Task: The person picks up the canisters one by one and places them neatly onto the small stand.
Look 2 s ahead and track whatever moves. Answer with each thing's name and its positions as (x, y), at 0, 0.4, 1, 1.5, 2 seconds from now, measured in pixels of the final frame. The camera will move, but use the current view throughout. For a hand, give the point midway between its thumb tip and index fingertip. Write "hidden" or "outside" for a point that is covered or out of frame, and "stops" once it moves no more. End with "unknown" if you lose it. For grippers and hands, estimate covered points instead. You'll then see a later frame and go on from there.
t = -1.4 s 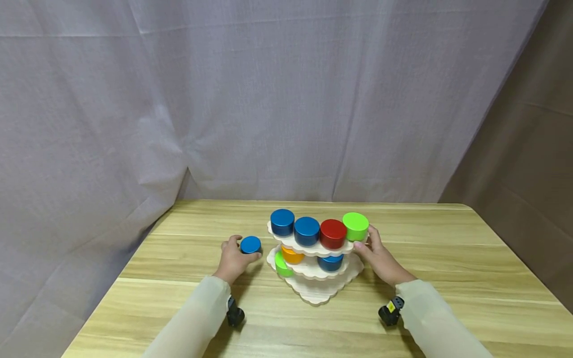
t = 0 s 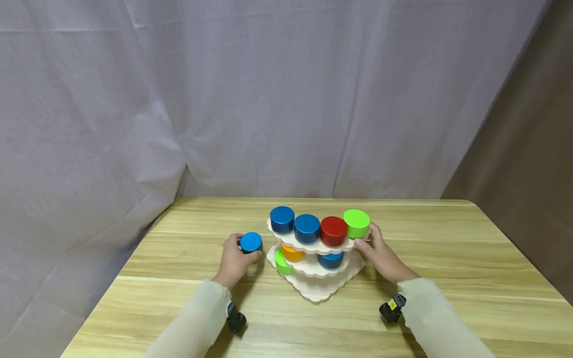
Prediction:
blue metal canister: (251, 243) (254, 248) (264, 264) (276, 276) (287, 281)
left hand: (262, 244) (267, 249) (277, 265) (287, 276) (300, 282)

